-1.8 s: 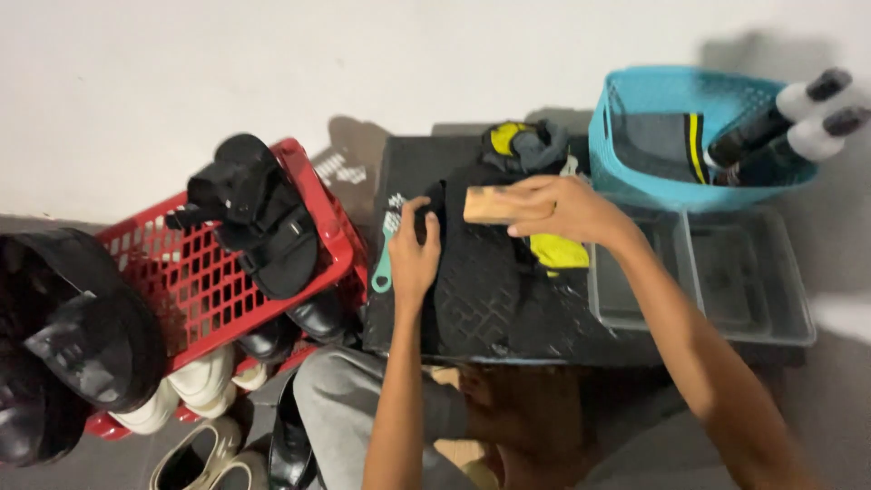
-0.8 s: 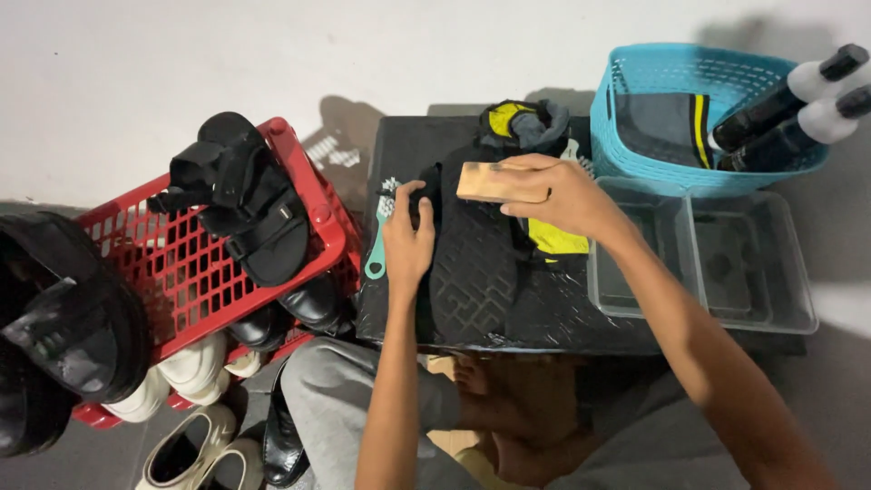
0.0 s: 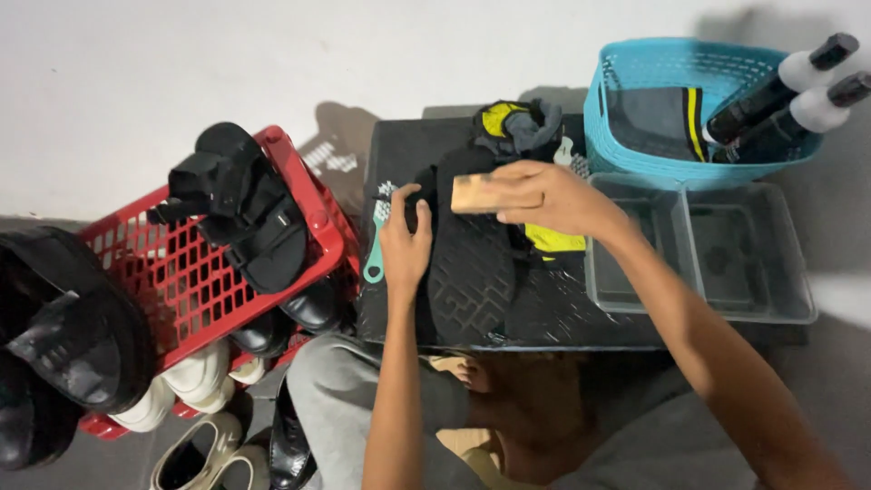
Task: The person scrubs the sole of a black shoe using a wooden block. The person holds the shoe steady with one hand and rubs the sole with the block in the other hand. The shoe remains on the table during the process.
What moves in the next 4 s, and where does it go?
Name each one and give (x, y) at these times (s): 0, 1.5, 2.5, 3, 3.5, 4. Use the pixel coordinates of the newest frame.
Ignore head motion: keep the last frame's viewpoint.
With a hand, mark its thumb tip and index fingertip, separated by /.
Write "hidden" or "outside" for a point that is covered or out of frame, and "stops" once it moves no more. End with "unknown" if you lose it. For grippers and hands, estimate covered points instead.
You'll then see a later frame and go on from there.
right hand: (497, 218)/(488, 181) (502, 219)/(498, 186) (489, 230)/(486, 193) (489, 230)/(482, 199) (514, 243)/(490, 216) (513, 226)/(487, 198)

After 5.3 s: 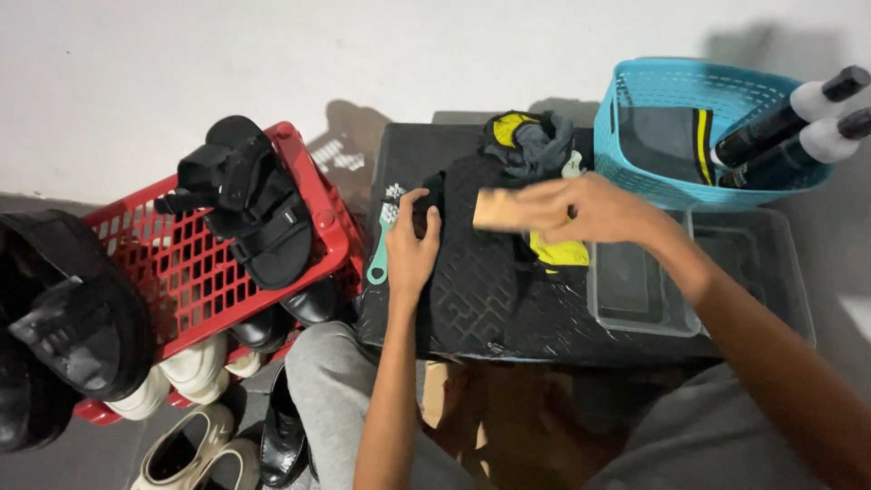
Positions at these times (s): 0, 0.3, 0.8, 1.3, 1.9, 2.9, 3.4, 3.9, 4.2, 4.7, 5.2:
wooden block brush: (520, 210) (519, 215) (526, 216) (531, 199) (533, 195) (527, 219) (520, 212) (515, 198) (504, 197) (499, 197) (494, 202)
right hand: (539, 239)/(511, 207) (540, 244)/(513, 213) (544, 242)/(521, 212) (545, 227)/(527, 202) (543, 226)/(528, 200) (542, 246)/(514, 217) (529, 239)/(508, 207) (522, 228)/(511, 201) (514, 226)/(501, 200) (506, 233)/(495, 199) (505, 234)/(488, 201)

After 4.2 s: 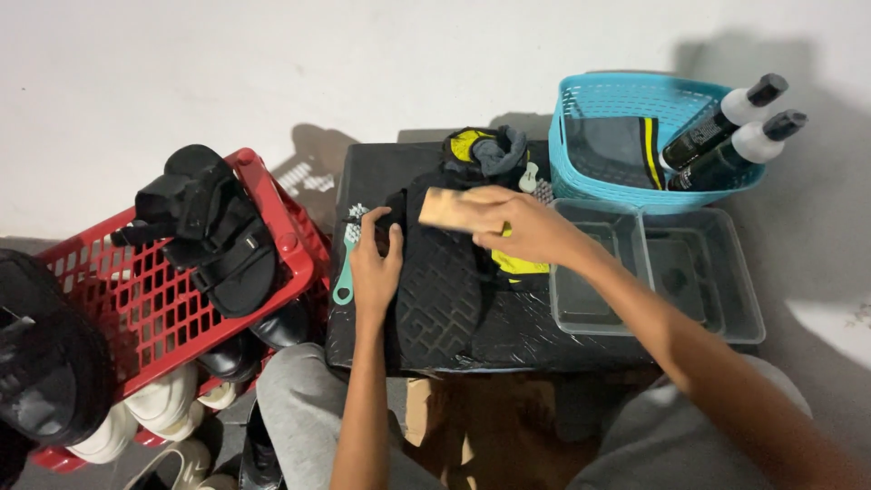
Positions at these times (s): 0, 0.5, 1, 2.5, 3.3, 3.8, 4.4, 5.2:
wooden block brush: (463, 211) (457, 211) (454, 215) (448, 238) (459, 206) (456, 225) (450, 230) (451, 215)
right hand: (473, 238)/(460, 213) (466, 245)/(454, 213) (465, 246)/(449, 215) (459, 259)/(435, 227) (467, 230)/(454, 199) (466, 245)/(448, 215) (457, 253)/(439, 217) (455, 240)/(445, 205)

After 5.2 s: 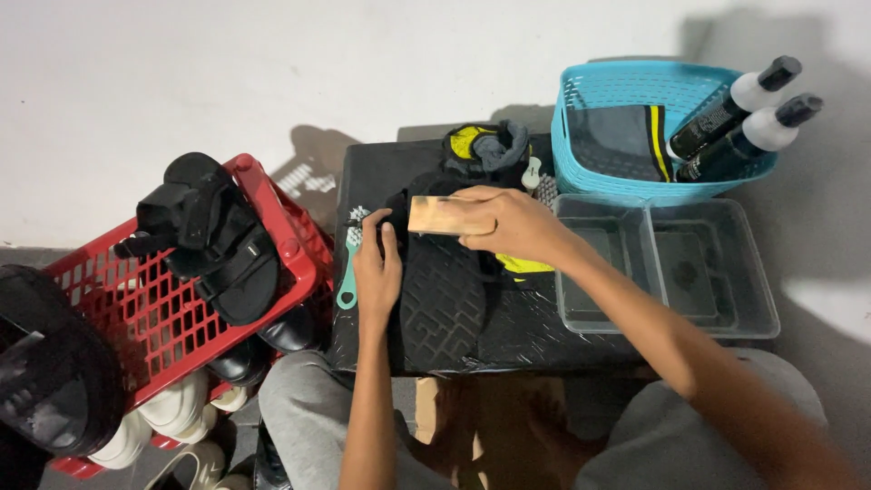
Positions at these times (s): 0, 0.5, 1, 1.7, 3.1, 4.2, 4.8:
wooden block brush: (452, 216) (447, 229) (462, 210) (467, 213) (463, 222) (478, 207) (491, 202)
right hand: (457, 243)/(446, 206) (458, 253)/(443, 219) (467, 237)/(454, 205) (469, 239)/(456, 206) (473, 248)/(449, 208) (487, 236)/(468, 195) (497, 226)/(480, 186)

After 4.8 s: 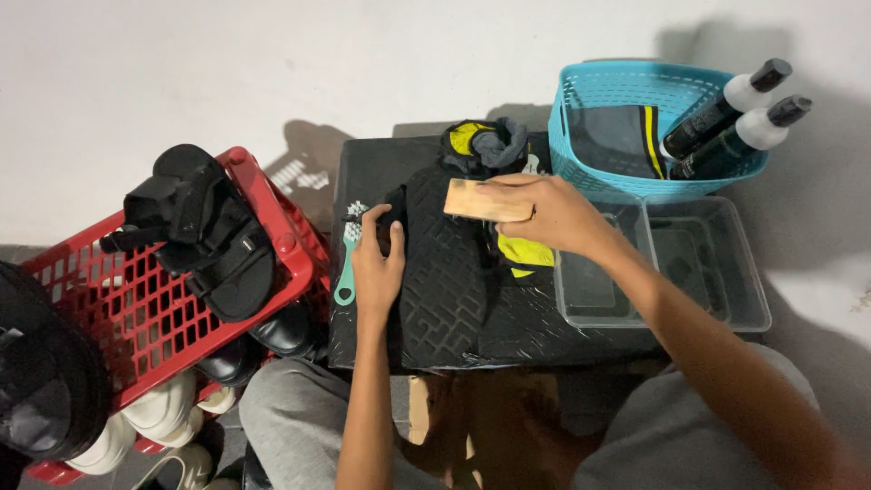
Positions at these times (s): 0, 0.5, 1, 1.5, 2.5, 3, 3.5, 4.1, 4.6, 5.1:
wooden block brush: (489, 201) (482, 183) (479, 215) (478, 229) (485, 203) (483, 207) (479, 212) (471, 228) (470, 209) (471, 223)
right hand: (495, 226)/(478, 185) (486, 209)/(479, 159) (483, 236)/(466, 193) (494, 248)/(467, 214) (491, 227)/(474, 193) (491, 232)/(473, 198) (489, 236)/(470, 205) (488, 249)/(465, 220) (476, 235)/(465, 203) (481, 245)/(467, 216)

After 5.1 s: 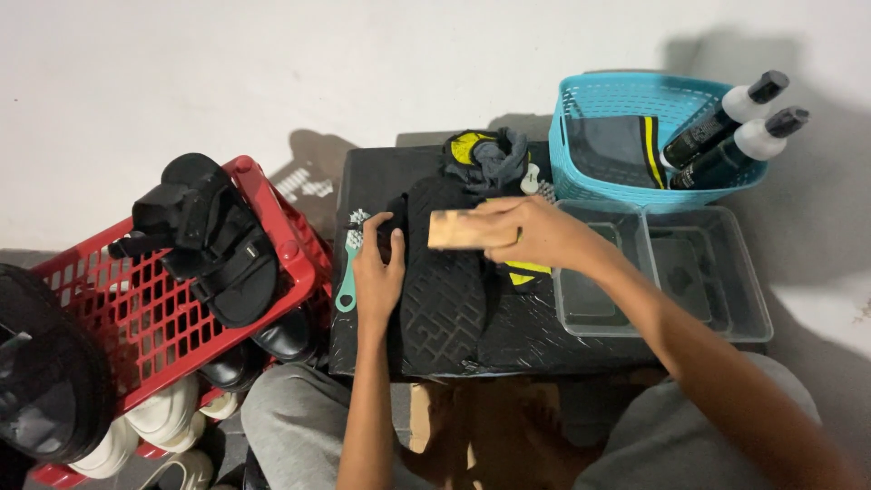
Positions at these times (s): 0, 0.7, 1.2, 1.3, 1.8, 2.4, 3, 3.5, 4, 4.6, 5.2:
wooden block brush: (472, 230) (477, 215) (468, 230) (470, 214) (457, 248) (464, 226) (468, 231) (466, 221) (465, 224) (464, 228) (451, 215)
right hand: (482, 252)/(468, 223) (481, 242)/(479, 210) (471, 250)/(457, 224) (479, 240)/(468, 212) (474, 265)/(444, 236) (470, 253)/(456, 216) (477, 257)/(459, 225) (473, 245)/(458, 204) (471, 251)/(454, 205) (472, 260)/(459, 219) (452, 244)/(442, 207)

